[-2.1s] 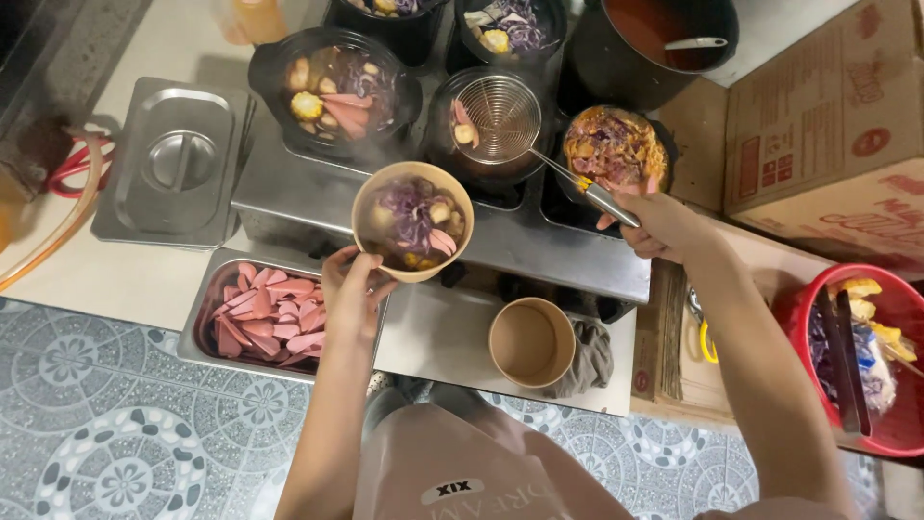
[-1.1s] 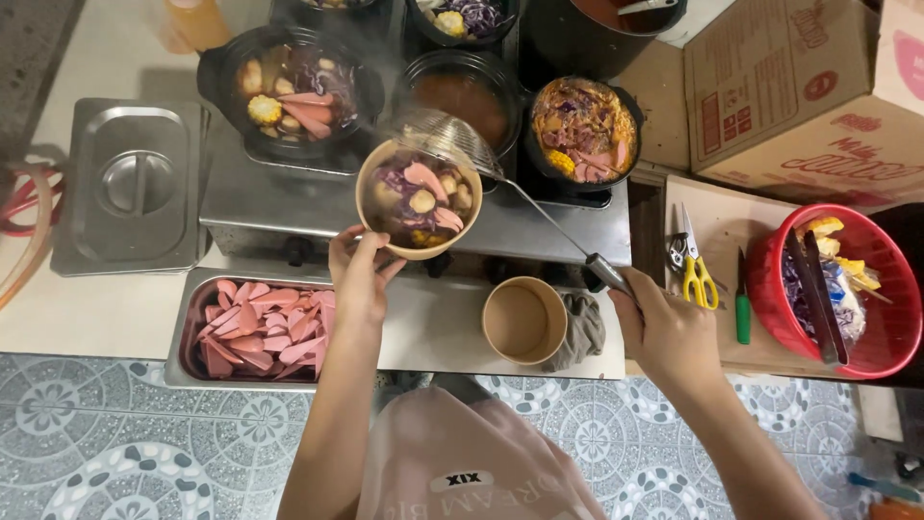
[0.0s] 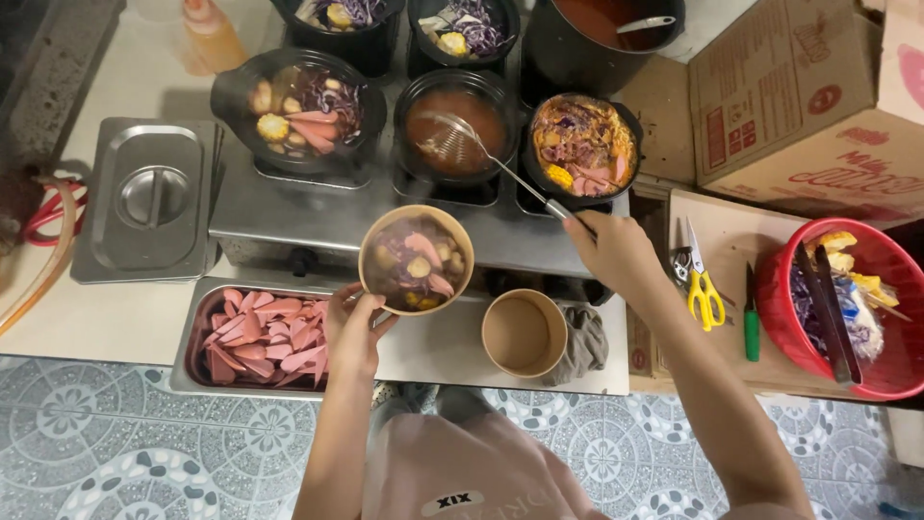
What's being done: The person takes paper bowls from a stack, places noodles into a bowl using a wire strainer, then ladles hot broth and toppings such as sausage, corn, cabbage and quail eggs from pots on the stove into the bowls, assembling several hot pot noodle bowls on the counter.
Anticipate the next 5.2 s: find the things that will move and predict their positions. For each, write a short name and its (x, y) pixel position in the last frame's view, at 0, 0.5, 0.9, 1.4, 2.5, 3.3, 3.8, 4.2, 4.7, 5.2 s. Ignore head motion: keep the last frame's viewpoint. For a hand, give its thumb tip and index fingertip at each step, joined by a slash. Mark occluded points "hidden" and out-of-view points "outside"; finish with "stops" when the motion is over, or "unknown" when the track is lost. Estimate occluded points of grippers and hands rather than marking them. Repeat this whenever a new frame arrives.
paper bowl filled with toppings: (416, 260) (415, 255) (419, 287) (432, 345) (426, 333) stops
wire strainer: (491, 159) (499, 151) (535, 156) (649, 146) (539, 323) (543, 347) (563, 358) stops
dark metal tongs: (829, 312) (829, 312) (829, 312) (829, 312) (829, 312) (829, 312) (829, 312) (829, 312) (821, 285) (617, 155)
left hand: (376, 298)/(361, 284) (378, 295)/(362, 284) (381, 329)/(364, 315) (395, 372)/(369, 358) (403, 380)/(401, 371) (501, 370)/(493, 366) (540, 366)/(527, 364) (567, 369)/(531, 368) (622, 356)/(596, 342) (558, 325)/(536, 313)
right hand: (567, 224)/(571, 226) (559, 242)/(568, 231) (574, 251)/(576, 245) (669, 229)/(676, 221) (598, 394)/(594, 379) (580, 391)/(580, 351) (646, 356)/(646, 344) (733, 333)/(742, 327) (817, 326)/(830, 312) (638, 210)/(651, 181)

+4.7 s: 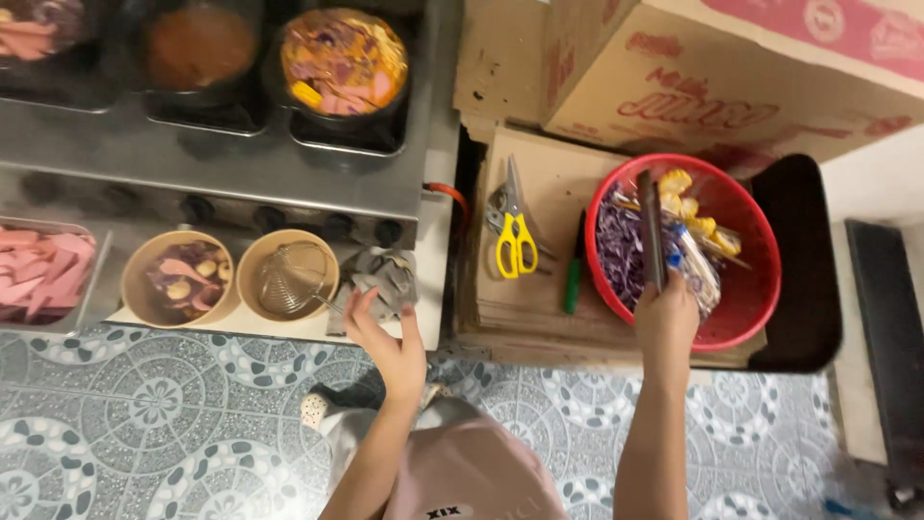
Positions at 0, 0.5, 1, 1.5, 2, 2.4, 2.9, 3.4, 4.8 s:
dark metal tongs: (651, 234) (373, 78) (380, 86) (356, 109) (384, 83) (345, 94) (364, 91) (368, 86) (384, 79)
clump of instant noodles with toppings: (344, 58) (344, 58) (344, 58) (340, 48) (337, 48) (331, 44) (338, 48) (336, 48) (344, 46)
left hand: (408, 308)/(374, 291) (327, 270)/(296, 257) (295, 239)/(276, 222) (285, 238)/(267, 221) (292, 230)/(284, 220) (308, 228)/(302, 223) (321, 239)/(314, 233) stops
right hand: (651, 280)/(668, 266) (420, 145)/(432, 111) (419, 130)/(426, 112) (390, 160)/(398, 135) (428, 132)/(431, 108) (396, 148)/(400, 123) (421, 146)/(417, 119) (416, 139)/(417, 106) (431, 129)/(429, 105)

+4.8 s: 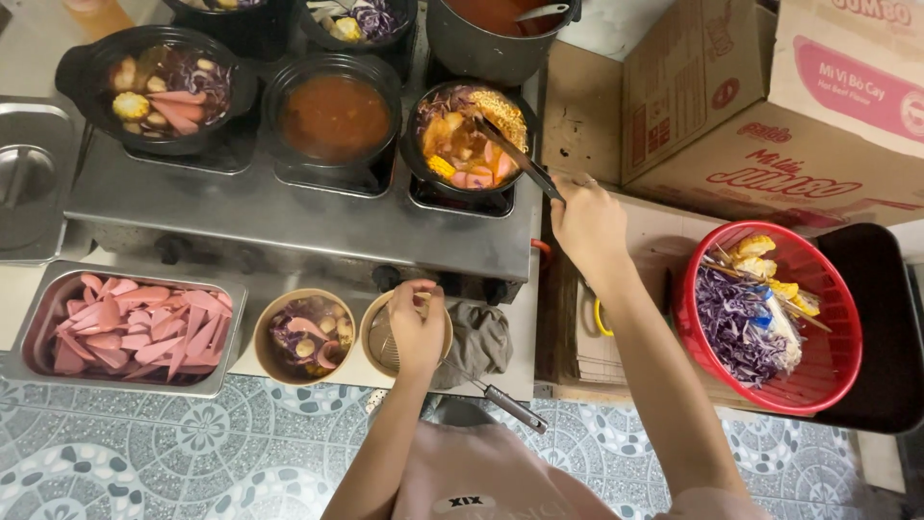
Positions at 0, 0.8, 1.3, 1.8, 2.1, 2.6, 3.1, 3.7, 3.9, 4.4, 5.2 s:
dark metal tongs: (518, 156) (504, 174) (505, 133) (515, 163) (517, 167) (508, 155) (486, 161) (517, 148) (493, 157) (521, 140) (524, 163)
left hand: (438, 291)/(432, 287) (434, 294)/(429, 289) (429, 290)/(422, 287) (425, 290)/(420, 286) (428, 289)/(423, 285) (435, 287)/(427, 284) (435, 294)/(424, 290) (438, 287)/(428, 282) (436, 281)/(428, 277) (438, 273)/(430, 268) (440, 270)/(434, 265)
right hand: (556, 202)/(554, 179) (527, 214)/(525, 188) (546, 179)/(547, 152) (559, 203)/(554, 182) (562, 200)/(556, 175) (549, 190)/(544, 166) (527, 196)/(531, 181) (558, 183)/(553, 159) (533, 195)/(530, 168) (547, 175)/(549, 154) (569, 199)/(568, 179)

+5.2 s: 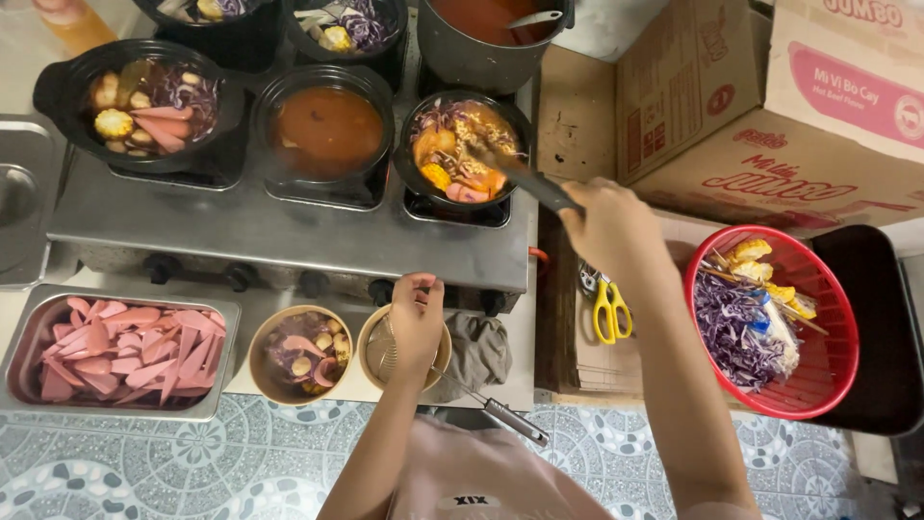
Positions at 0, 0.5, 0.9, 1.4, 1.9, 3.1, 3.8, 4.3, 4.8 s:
dark metal tongs: (523, 176) (521, 178) (504, 180) (492, 194) (505, 181) (529, 185) (533, 172) (513, 177) (506, 176)
left hand: (439, 284)/(432, 279) (440, 291)/(426, 284) (439, 295)/(426, 288) (436, 300)/(422, 293) (439, 301)/(426, 293) (458, 299)/(427, 306) (454, 306)/(434, 301) (453, 319)/(431, 308) (433, 342)/(427, 343)
right hand: (568, 213)/(567, 191) (560, 215)/(556, 187) (536, 214)/(534, 187) (530, 227)/(527, 197) (546, 214)/(542, 189) (552, 213)/(553, 194) (574, 227)/(575, 195) (548, 242)/(552, 211) (542, 238)/(543, 205)

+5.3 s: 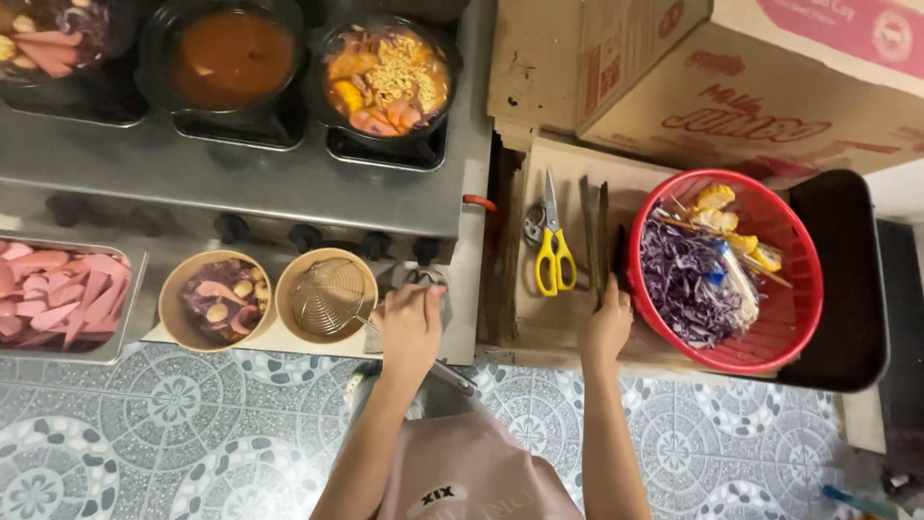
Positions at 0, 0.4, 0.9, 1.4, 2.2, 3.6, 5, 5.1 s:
empty paper bowl: (326, 296) (326, 296) (326, 296) (332, 285) (339, 259) (328, 195) (320, 182) (314, 182)
wire strainer: (377, 329) (377, 329) (379, 305) (411, 206) (412, 72) (454, 95) (435, 123) (433, 125)
dark metal tongs: (599, 243) (570, 276) stops
clump of instant noodles with toppings: (400, 74) (400, 74) (400, 74) (400, 74) (400, 74) (381, 80) (383, 90) (382, 89)
left hand: (434, 295)/(441, 294) (378, 310)/(389, 306) (308, 329)/(310, 327) (326, 301)/(329, 309) (325, 312)/(305, 306) (325, 241)/(296, 245) (313, 226)/(287, 231) (308, 225)/(284, 232)
right hand: (594, 291)/(613, 266) (506, 308)/(518, 292) (446, 359)/(448, 343) (489, 277)/(489, 255) (483, 115)/(483, 98) (499, 121)/(515, 146) (484, 150)/(477, 164) (482, 153)/(475, 166)

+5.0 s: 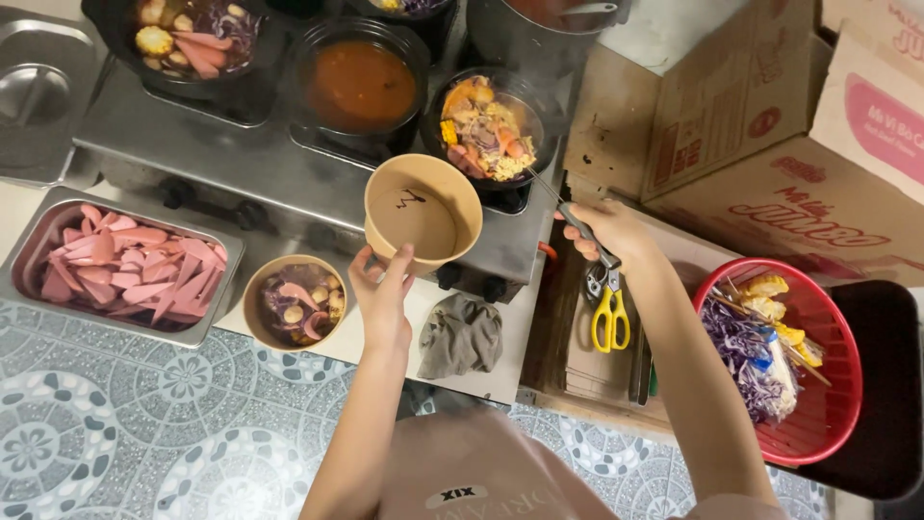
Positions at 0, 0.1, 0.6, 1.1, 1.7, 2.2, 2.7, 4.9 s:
empty paper bowl: (423, 212) (419, 212) (426, 207) (437, 207) (433, 196) (436, 181) (440, 170) (491, 114)
wire strainer: (537, 178) (535, 179) (539, 167) (552, 163) (563, 140) (583, 103) (613, 60) hidden
clump of instant noodles with toppings: (491, 137) (490, 136) (495, 130) (504, 122) (514, 109) (533, 80) (554, 50) hidden
left hand: (406, 250)/(370, 247) (402, 249)/(368, 248) (409, 244)/(371, 242) (419, 244)/(381, 241) (422, 229)/(373, 224) (427, 210)/(372, 200) (428, 191)/(375, 185) (477, 107)/(429, 128)
right hand: (571, 207)/(559, 217) (568, 209)/(556, 219) (582, 206)/(569, 215) (595, 202)/(578, 213) (614, 181)/(592, 193) (645, 149)/(616, 165) (685, 108)/(651, 123) unknown

